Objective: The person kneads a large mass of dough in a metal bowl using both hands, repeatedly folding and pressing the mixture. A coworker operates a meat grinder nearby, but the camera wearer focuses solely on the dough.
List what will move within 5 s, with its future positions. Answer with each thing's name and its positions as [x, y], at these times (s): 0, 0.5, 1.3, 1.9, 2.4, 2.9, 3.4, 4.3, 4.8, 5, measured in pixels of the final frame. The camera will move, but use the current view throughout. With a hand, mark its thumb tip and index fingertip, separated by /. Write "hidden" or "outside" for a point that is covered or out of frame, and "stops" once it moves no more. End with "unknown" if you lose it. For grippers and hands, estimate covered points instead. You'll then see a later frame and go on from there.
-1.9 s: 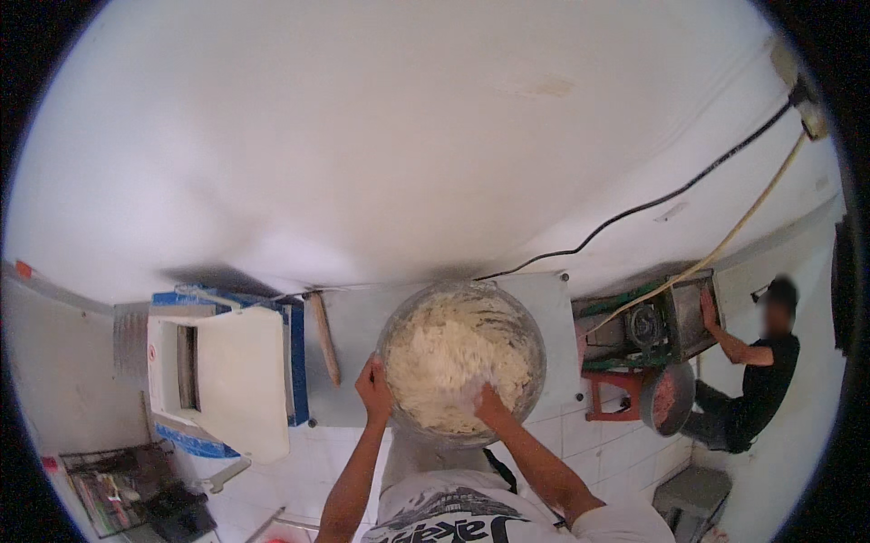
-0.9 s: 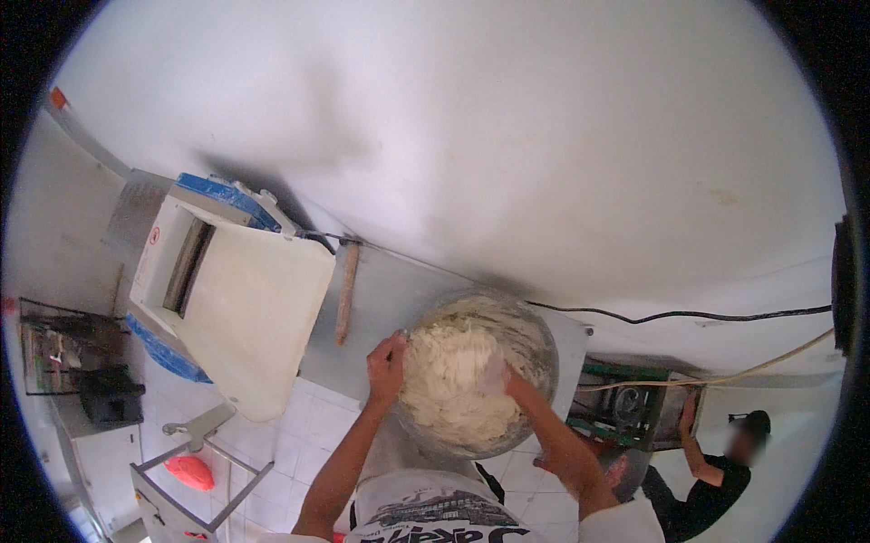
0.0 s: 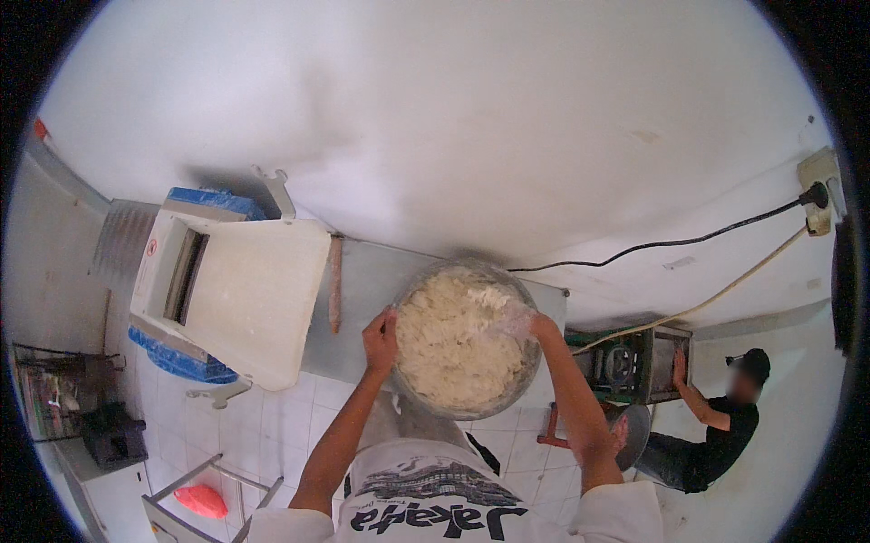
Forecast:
mass of pale dough: [458, 342] [448, 340] [453, 345] [447, 356] [457, 337] [459, 346] [455, 343] [457, 347] [468, 346] [463, 352]
left hand: [393, 315]/[390, 311] [380, 319]/[378, 314] [386, 318]/[386, 317] [386, 323]/[384, 319] [410, 278]/[408, 277] [419, 380]/[399, 369] [399, 329]/[392, 309] [392, 347]/[388, 336] [401, 332]/[396, 317] [396, 340]/[392, 324]
right hand: [498, 328]/[500, 307] [434, 389]/[437, 367] [470, 383]/[470, 359] [430, 310]/[427, 294] [488, 391]/[488, 375] [434, 292]/[433, 287] [473, 330]/[472, 320] [441, 293]/[441, 284] [500, 387]/[495, 365] [476, 370]/[475, 348]

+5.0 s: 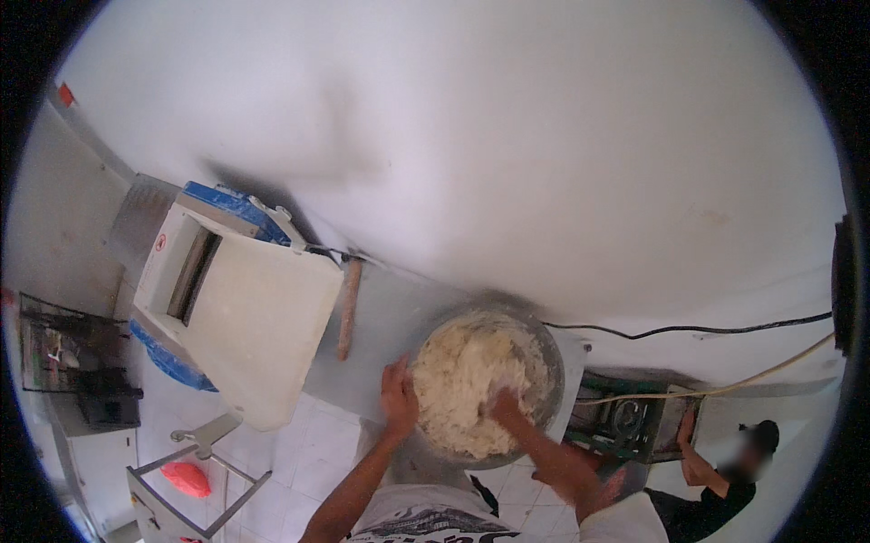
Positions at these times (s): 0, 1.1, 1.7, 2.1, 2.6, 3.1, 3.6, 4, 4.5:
large metal mixing bowl: [487, 386] [480, 377] [474, 385] [478, 385] [484, 380] [466, 376] [461, 376] [459, 378] [456, 370]
mass of pale dough: [474, 387] [478, 372] [473, 369] [472, 374] [472, 373] [451, 367] [454, 378] [454, 373] [460, 374]
left hand: [407, 372]/[405, 355] [415, 407]/[415, 413] [433, 400]/[435, 384] [427, 406]/[420, 378] [409, 406]/[393, 360] [394, 336]/[394, 308] [390, 346]/[387, 337] [390, 340]/[388, 333] [441, 385]/[402, 359]
right hand: [485, 407]/[488, 384] [456, 370]/[457, 359] [487, 413]/[487, 396] [494, 376]/[497, 358] [469, 364]/[473, 348] [489, 373]/[496, 356] [451, 331]/[448, 320] [445, 390]/[444, 377] [508, 371]/[512, 360]

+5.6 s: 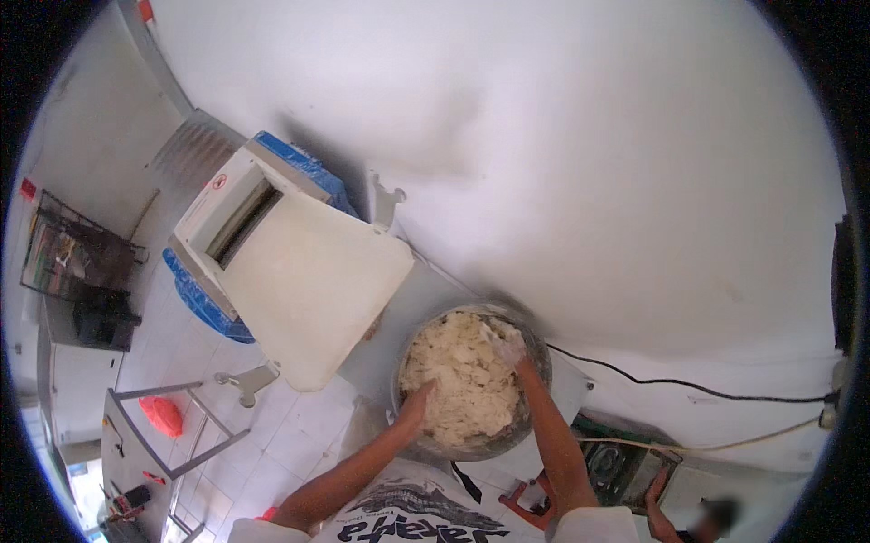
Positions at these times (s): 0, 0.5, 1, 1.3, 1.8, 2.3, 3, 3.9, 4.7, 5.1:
mass of pale dough: [464, 377] [458, 370] [460, 367] [458, 365] [463, 366] [460, 363] [464, 366] [458, 359] [460, 364] [464, 372]
left hand: [431, 382]/[433, 382] [407, 338]/[426, 335] [436, 355]/[427, 353] [417, 324]/[431, 327] [433, 326]/[421, 323] [440, 342]/[437, 338] [449, 347]/[434, 325] [432, 371]/[435, 345] [447, 375]/[437, 338] [450, 388]/[445, 377]
right hand: [485, 349]/[490, 332] [450, 368]/[454, 349] [492, 367]/[499, 355] [457, 313]/[461, 307] [459, 407]/[460, 394] [478, 307]/[474, 306] [460, 418]/[462, 404] [495, 370]/[502, 361] [520, 355]/[524, 353] [473, 369]/[481, 354]

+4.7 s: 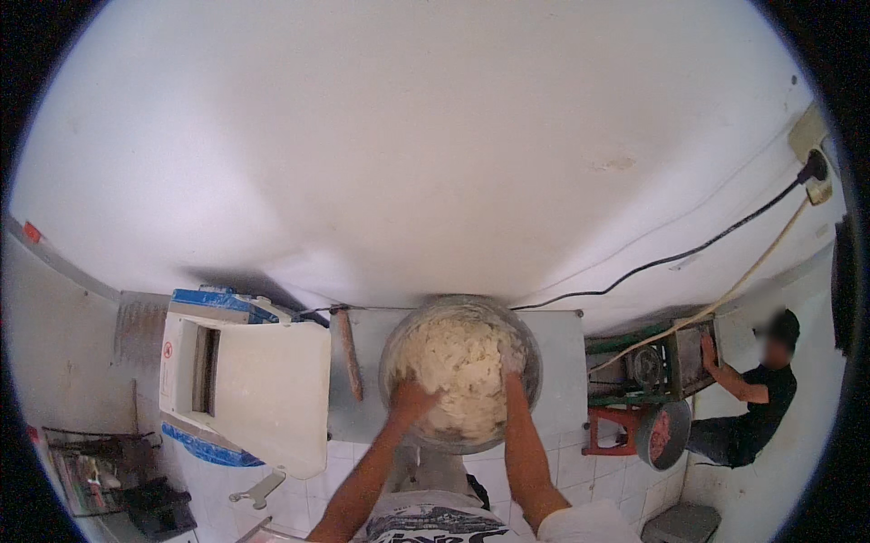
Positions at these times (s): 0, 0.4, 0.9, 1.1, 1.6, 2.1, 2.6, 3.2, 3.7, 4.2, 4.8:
mass of pale dough: [455, 375] [465, 378] [465, 379] [469, 379] [477, 371] [470, 375] [471, 368] [471, 373] [476, 375] [474, 371] [458, 377]
left hand: [448, 392]/[421, 367] [459, 400]/[451, 394] [444, 381]/[435, 382] [414, 367]/[421, 367] [431, 348]/[435, 356] [414, 383]/[431, 373] [421, 363]/[434, 358] [440, 383]/[446, 380] [420, 363]/[439, 354] [479, 376]/[446, 354] [456, 410]/[443, 390]
right hand: [502, 334]/[506, 330] [473, 370]/[473, 354] [481, 336]/[479, 328] [456, 331]/[454, 324] [489, 412]/[486, 399] [460, 330]/[458, 318] [495, 379]/[489, 365] [476, 345]/[480, 333] [456, 366]/[462, 351] [511, 378]/[512, 365] [471, 327]/[473, 323]

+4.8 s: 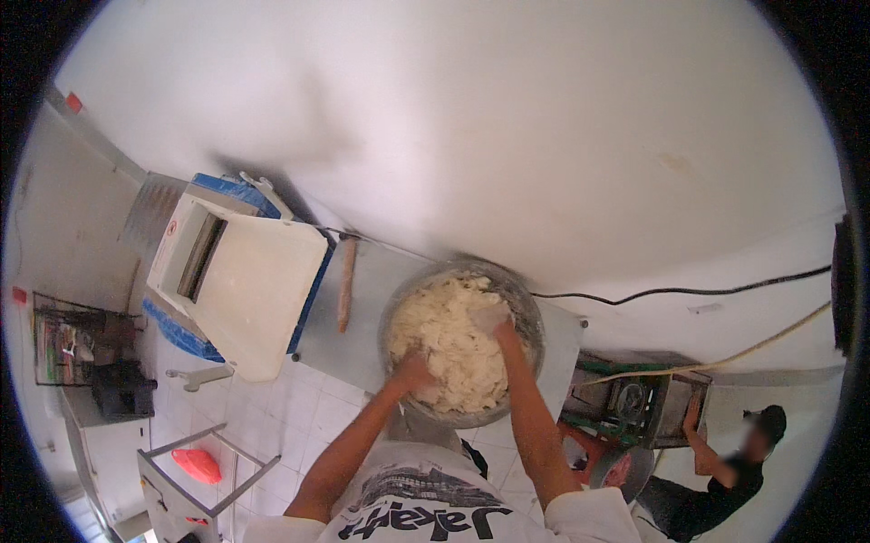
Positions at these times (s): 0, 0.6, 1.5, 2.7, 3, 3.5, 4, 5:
large metal mixing bowl: [462, 343] [462, 343] [462, 343] [462, 343] [450, 335] [415, 337] [393, 331] [441, 339]
mass of pale dough: [453, 343] [460, 346] [463, 345] [465, 344] [441, 341] [425, 340] [418, 339] [434, 339]
left hand: [439, 375]/[434, 351] [472, 358]/[473, 352] [451, 332]/[450, 321] [450, 341]/[432, 302] [378, 342]/[366, 313] [345, 326]/[346, 301] [346, 299]/[348, 280] [484, 296]/[484, 292]
right hand: [483, 299]/[486, 297] [543, 329]/[507, 309] [556, 327]/[523, 303] [523, 323]/[501, 308] [493, 335]/[478, 322] [451, 346]/[442, 332] [407, 329]/[401, 311] [374, 334]/[369, 316]

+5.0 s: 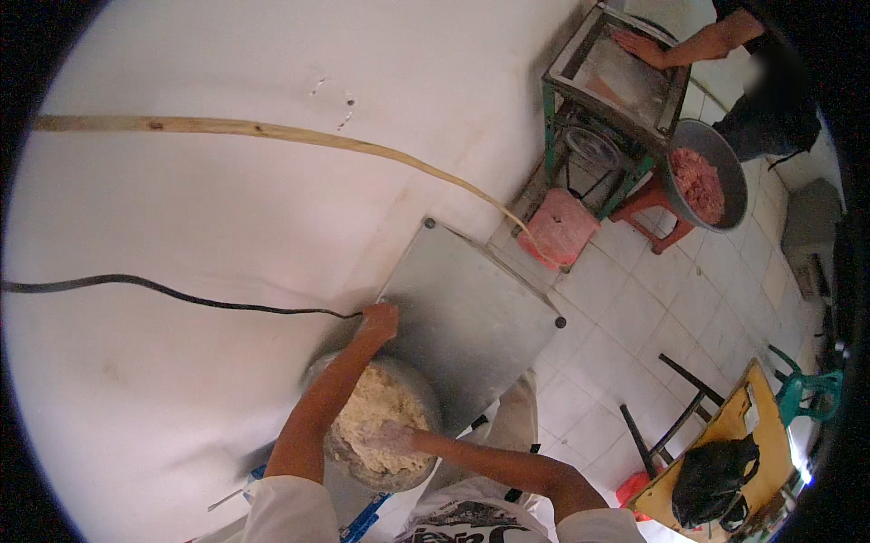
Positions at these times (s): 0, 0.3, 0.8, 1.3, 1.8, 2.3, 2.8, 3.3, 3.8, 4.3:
left hand: [393, 318]/[391, 315] [375, 341]/[369, 335] [353, 425]/[352, 430] [368, 434]/[355, 430] [359, 431]/[360, 433] [390, 459]/[353, 433] [358, 426]/[308, 419] [352, 431]/[329, 421] [361, 436]/[360, 423] [352, 428]/[358, 418]
right hand: [382, 442]/[365, 440] [375, 450]/[360, 443] [404, 419]/[394, 412] [341, 381]/[333, 401] [331, 386]/[322, 400] [362, 385]/[339, 387] [337, 423]/[320, 399] [347, 423]/[326, 414] [356, 422]/[331, 409] [336, 434]/[325, 405]

